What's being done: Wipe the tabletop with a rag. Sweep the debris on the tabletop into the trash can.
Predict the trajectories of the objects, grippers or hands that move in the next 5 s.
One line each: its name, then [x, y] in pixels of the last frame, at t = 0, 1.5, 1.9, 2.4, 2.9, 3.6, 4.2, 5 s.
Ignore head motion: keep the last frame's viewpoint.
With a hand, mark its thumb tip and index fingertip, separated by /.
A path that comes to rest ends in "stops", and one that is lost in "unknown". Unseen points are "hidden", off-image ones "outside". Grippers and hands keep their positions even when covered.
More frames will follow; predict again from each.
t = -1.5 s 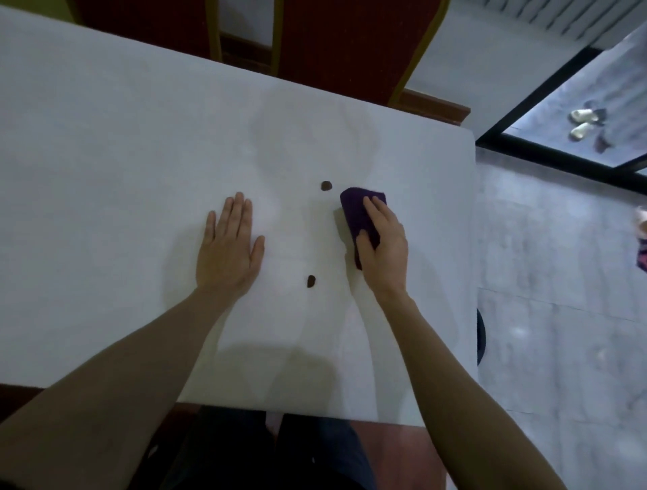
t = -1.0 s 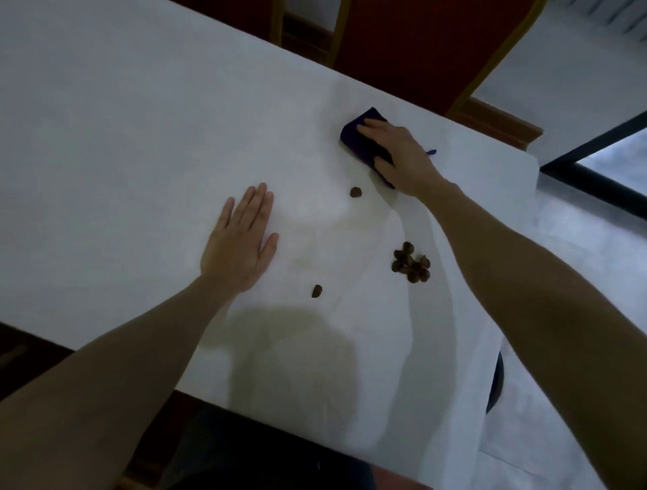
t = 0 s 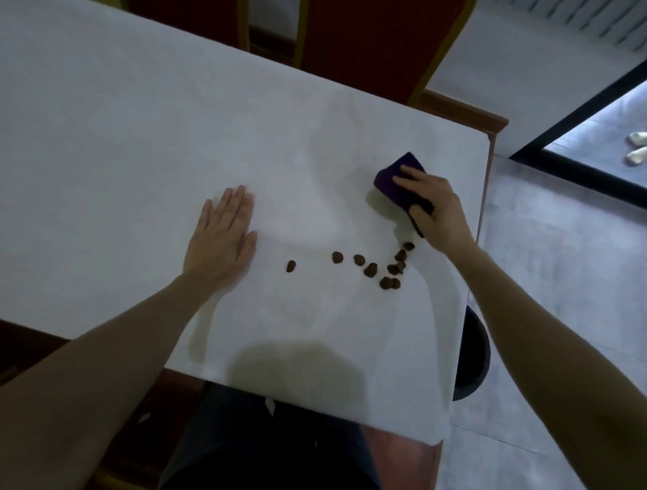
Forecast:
purple rag: [406, 189] [250, 248] [341, 254] [381, 275] [332, 298] [329, 294] [322, 325] hidden
pile of brown debris: [390, 269] [390, 269] [390, 290] [421, 307] [412, 302] stops
left hand: [252, 232]/[245, 196] [189, 247]/[183, 212] [247, 247]/[249, 211] [281, 255]/[285, 217] [263, 263]/[268, 225] [259, 266]/[263, 227] [387, 277]/[393, 243] [500, 319]/[499, 298]
right hand: [416, 207]/[399, 180] [242, 268]/[242, 237] [330, 267]/[340, 237] [368, 281]/[381, 256] [312, 306]/[333, 280] [307, 298]/[337, 271] [443, 327]/[461, 303] [543, 372]/[552, 361]

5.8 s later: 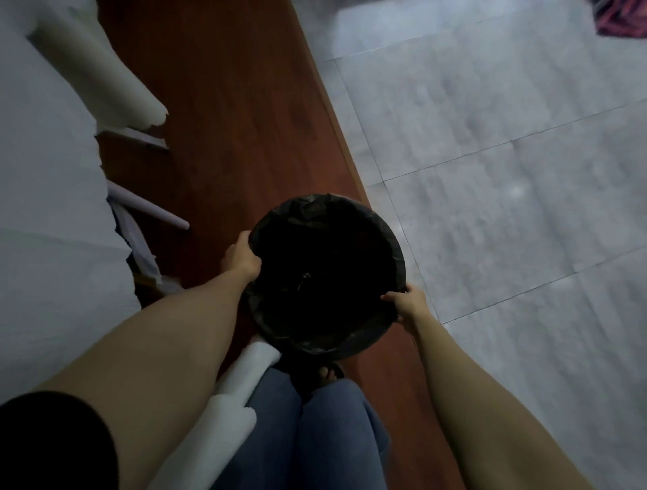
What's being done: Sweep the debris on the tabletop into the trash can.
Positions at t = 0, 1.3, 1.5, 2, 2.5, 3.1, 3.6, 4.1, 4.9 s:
black trash can: [326, 277] [255, 278] [233, 290] [207, 297] [191, 307] [203, 324] [223, 330] [229, 309] [232, 292]
right hand: [383, 301]/[385, 285] [451, 432]/[482, 420] [421, 453]/[445, 422] [395, 459]/[412, 446] [388, 474]/[405, 463] outside/[407, 467] outside [436, 483]/[452, 423] [431, 465]/[447, 416]

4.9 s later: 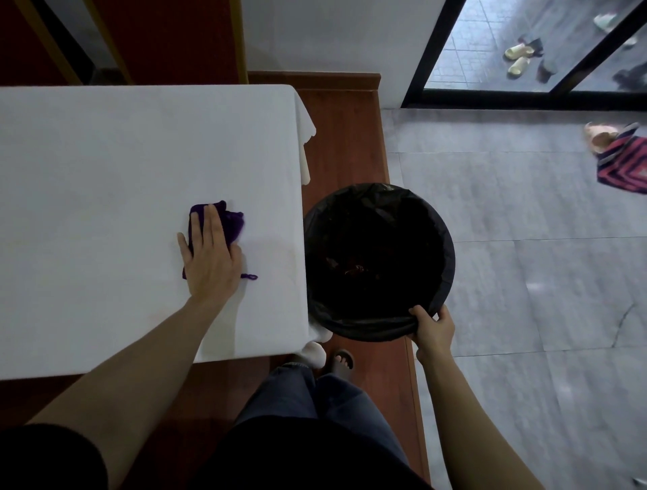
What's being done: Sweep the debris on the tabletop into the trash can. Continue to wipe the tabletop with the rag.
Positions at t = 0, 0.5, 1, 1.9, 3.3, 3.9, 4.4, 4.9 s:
purple rag: [214, 234] [209, 243] [216, 242] [216, 242] [216, 242] [216, 242] [207, 244] [259, 247]
black trash can: [377, 262] [385, 256] [413, 252] [385, 268] [392, 272] [373, 266] stops
left hand: [228, 246]/[209, 212] [243, 230]/[228, 205] [355, 212]/[349, 193] [347, 245]/[347, 238] [373, 240]/[367, 220] [184, 229]/[180, 206] [90, 268]/[89, 238] [90, 269]/[87, 239]
right hand: [412, 311]/[418, 303] [421, 307]/[430, 297] [458, 302]/[463, 294] [416, 298]/[420, 293] [420, 281]/[432, 266] [306, 240]/[319, 213] [182, 265]/[190, 232] [229, 261]/[247, 231]

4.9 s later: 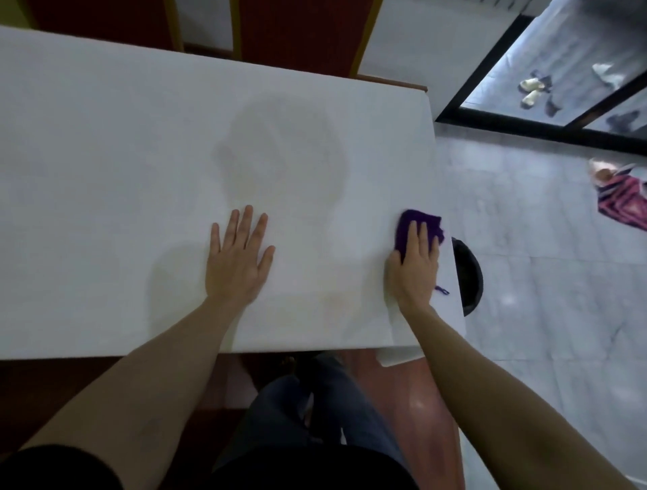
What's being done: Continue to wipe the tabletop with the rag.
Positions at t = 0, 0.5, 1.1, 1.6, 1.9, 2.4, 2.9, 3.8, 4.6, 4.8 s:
purple rag: [418, 242] [399, 251] [309, 199] [324, 115] [308, 162] [297, 86] [330, 151] [304, 193] [299, 214] [232, 226]
left hand: [267, 248]/[258, 217] [241, 211]/[228, 184] [236, 210]/[222, 182] [235, 209]/[215, 179] [235, 209]/[215, 179] [235, 207]/[216, 177] [227, 209]/[211, 179] [131, 251]/[113, 220] [133, 254]/[118, 222] [121, 250]/[116, 220]
right hand: [397, 253]/[415, 226] [388, 273]/[394, 240] [315, 226]/[303, 196] [316, 132]/[318, 103] [316, 187]/[302, 160] [289, 102]/[287, 73] [328, 173]/[323, 143] [288, 212]/[295, 179] [285, 239]/[288, 203] [225, 257]/[218, 220]

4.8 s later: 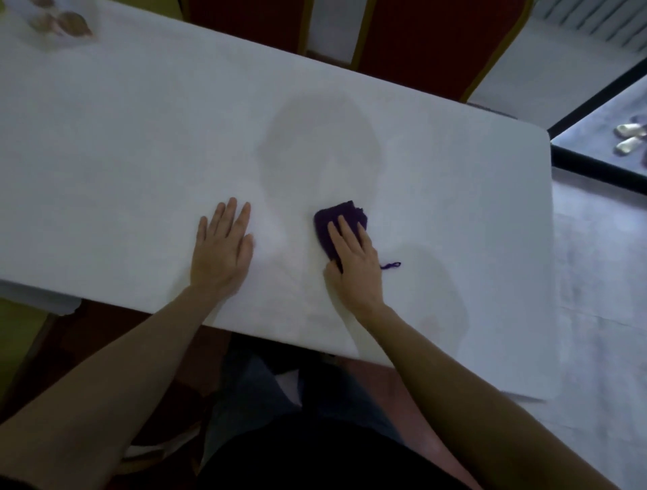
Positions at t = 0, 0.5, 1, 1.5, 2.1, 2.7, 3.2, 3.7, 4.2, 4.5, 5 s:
purple rag: [343, 232] [332, 196] [247, 226] [195, 133] [299, 97] [299, 112] [210, 71] [277, 63] [217, 107] [195, 49] [131, 106]
left hand: [247, 236]/[245, 208] [122, 185]/[119, 160] [114, 186]/[113, 159] [113, 188]/[111, 159] [148, 129]/[139, 102] [149, 128]/[140, 101] [148, 129]/[138, 102] [149, 132]/[141, 106] [73, 123]/[78, 107] outside outside
right hand: [334, 261]/[334, 225] [316, 217]/[328, 184] [246, 258]/[243, 223] [189, 162]/[188, 129] [283, 111]/[299, 86] [288, 134]/[299, 104] [206, 96]/[205, 67] [265, 77]/[273, 53] [216, 131]/[213, 99] [180, 65]/[191, 40] [130, 133]/[127, 104]

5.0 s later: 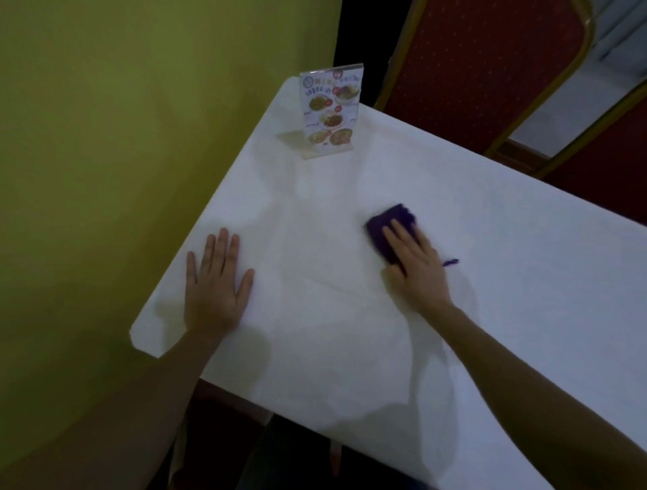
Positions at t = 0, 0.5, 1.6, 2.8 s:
purple rag: [395, 235] [293, 219] [352, 356] [448, 392]
left hand: [246, 271]/[231, 238] [219, 292]/[207, 260] [236, 322]/[230, 285] [387, 360]/[385, 320]
right hand: [391, 263]/[389, 230] [288, 246]/[283, 214] [345, 397]/[343, 353] [434, 428]/[443, 384]

